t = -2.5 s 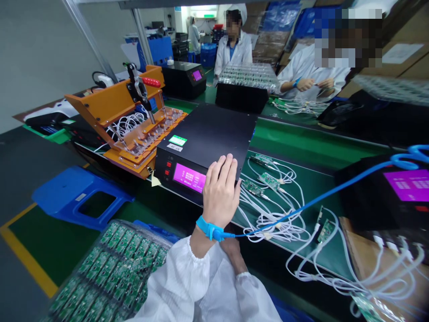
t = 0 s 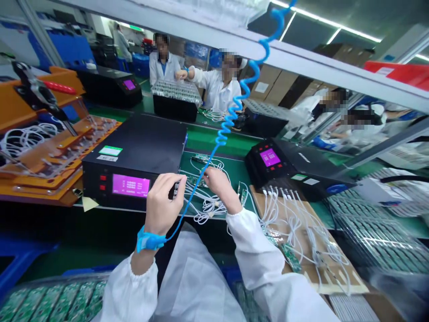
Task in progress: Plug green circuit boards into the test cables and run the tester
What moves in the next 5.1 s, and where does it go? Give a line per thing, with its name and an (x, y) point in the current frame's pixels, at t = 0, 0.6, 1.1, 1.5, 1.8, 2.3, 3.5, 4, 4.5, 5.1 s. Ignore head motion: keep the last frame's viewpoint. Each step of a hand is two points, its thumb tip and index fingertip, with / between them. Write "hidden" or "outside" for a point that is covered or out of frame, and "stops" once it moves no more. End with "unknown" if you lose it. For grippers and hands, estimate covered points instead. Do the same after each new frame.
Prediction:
green circuit board: hidden hidden hidden hidden hidden (204, 182) (221, 166) (243, 156) (208, 169) (221, 164)
green circuit board: (206, 172) (206, 172) (206, 172) (206, 172) (206, 172) (206, 172) (206, 172) (206, 172) (205, 170) (218, 163)
left hand: (184, 178)/(187, 178) (194, 185)/(198, 187) (195, 190)/(196, 192) (193, 193)/(193, 194) (193, 194)/(194, 194) (202, 192)/(199, 186) (213, 171)/(208, 187) (217, 179)/(216, 190) (203, 177)/(206, 175) (217, 158)/(218, 170)
right hand: (202, 175)/(201, 175) (197, 180)/(197, 180) (196, 181)/(196, 179) (199, 183)/(201, 182) (200, 184)/(202, 182) (206, 184)/(208, 182) (221, 160)/(220, 164) (246, 146)/(246, 152) (205, 172)/(206, 171) (219, 167)/(218, 167)

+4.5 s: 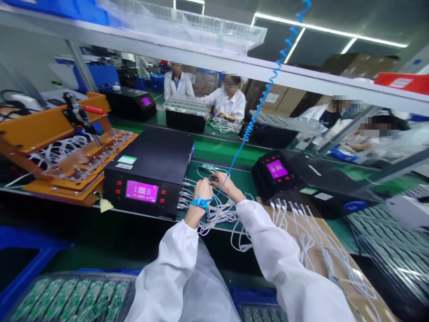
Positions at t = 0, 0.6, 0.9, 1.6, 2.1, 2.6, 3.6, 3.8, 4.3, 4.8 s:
green circuit board: (214, 179) (226, 175) (238, 168) (225, 162) (226, 161) (202, 166) (222, 167) (238, 156) (246, 156) (218, 157)
green circuit board: (210, 180) (221, 173) (233, 167) (224, 160) (224, 159) (200, 166) (220, 166) (236, 155) (245, 153) (216, 156)
green circuit board: (208, 168) (208, 168) (208, 168) (208, 168) (208, 168) (212, 168) (218, 167) (229, 158) (246, 158) (217, 158)
left hand: (208, 187)/(212, 185) (221, 169)/(222, 180) (229, 174)/(228, 181) (223, 171)/(224, 177) (219, 172)/(221, 180) (211, 177)/(211, 173) (215, 169)/(219, 176) (224, 171)/(221, 171) (224, 173)/(225, 176) (211, 177)/(210, 172)
right hand: (212, 182)/(212, 181) (224, 177)/(223, 178) (231, 165)/(234, 170) (221, 156)/(226, 160) (226, 155)/(228, 157) (200, 169)/(200, 164) (222, 166)/(223, 160) (229, 152)/(234, 153) (246, 147)/(250, 154) (210, 158)/(215, 157)

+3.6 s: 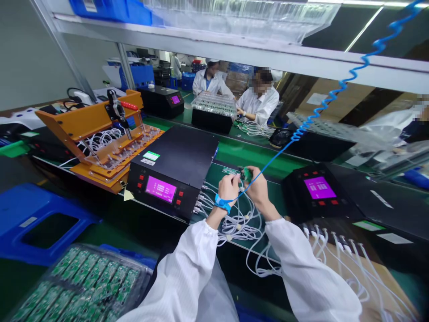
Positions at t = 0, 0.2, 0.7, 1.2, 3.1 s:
green circuit board: (247, 174) (270, 166) (280, 165) (244, 162) (270, 155)
green circuit board: (247, 174) (269, 165) (280, 163) (243, 161) (268, 153)
green circuit board: (243, 174) (258, 166) (278, 168) (243, 163) (269, 157)
left hand: (239, 176)/(242, 185) (250, 180)/(246, 179) (249, 181)/(249, 185) (234, 184)/(233, 178) (245, 180)/(248, 182)
right hand: (248, 173)/(249, 167) (259, 159)/(264, 161) (280, 155)/(284, 164) (234, 162)/(240, 162) (265, 149)/(269, 155)

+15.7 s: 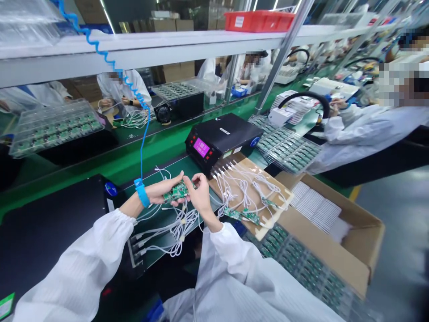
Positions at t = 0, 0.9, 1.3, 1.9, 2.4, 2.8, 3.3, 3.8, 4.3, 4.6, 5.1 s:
bunch of green circuit boards: (177, 191) (155, 173) (148, 159) (139, 167) (130, 163) stops
white test cable: (163, 174) (163, 174) (163, 174) (157, 191) stops
left hand: (190, 172)/(191, 191) (150, 156)/(161, 168) (156, 158)/(154, 156) (136, 162)/(134, 161) (135, 158)/(131, 157) (132, 155)/(127, 157) (135, 156)/(131, 157) (134, 155)/(128, 156) (138, 157)/(133, 159) stops
right hand: (185, 177)/(191, 178) (164, 164)/(165, 172) (155, 158)/(149, 164) (155, 174)/(155, 173) (149, 175)/(146, 175) (151, 172)/(150, 176) (151, 173)/(150, 178) (151, 173)/(150, 176) (156, 171)/(155, 177) (156, 170)/(155, 176) (152, 173)/(152, 175)

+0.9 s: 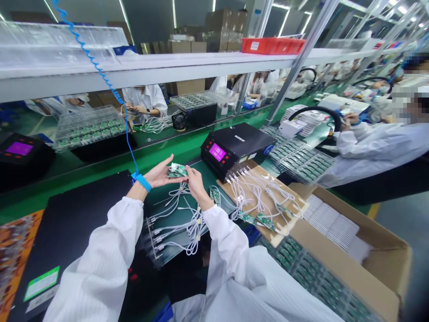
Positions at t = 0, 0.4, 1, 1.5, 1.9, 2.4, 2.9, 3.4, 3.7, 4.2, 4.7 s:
bunch of green circuit boards: (178, 171) (171, 158) (162, 165) (154, 161) (154, 160) (154, 161) (154, 160) (157, 162) (158, 162) (156, 162) hidden
white test cable: (176, 196) (176, 196) (177, 188) (179, 186) (180, 185) (179, 185) (179, 185) (181, 184) (182, 183) (181, 185) (187, 181)
left hand: (175, 155)/(183, 167) (179, 157)/(177, 156) (159, 161)/(159, 159) (159, 156)/(156, 156) (156, 154)/(151, 155) (158, 155)/(153, 156) (157, 154)/(152, 155) (161, 156)/(156, 158) stops
right hand: (186, 163)/(185, 171) (176, 158)/(170, 163) (172, 174)/(171, 173) (170, 174)/(166, 174) (172, 171)/(170, 174) (171, 172)/(170, 176) (172, 171)/(170, 175) (176, 170)/(174, 175) (176, 170)/(175, 175) (172, 172)/(171, 174) (180, 169)/(178, 163)

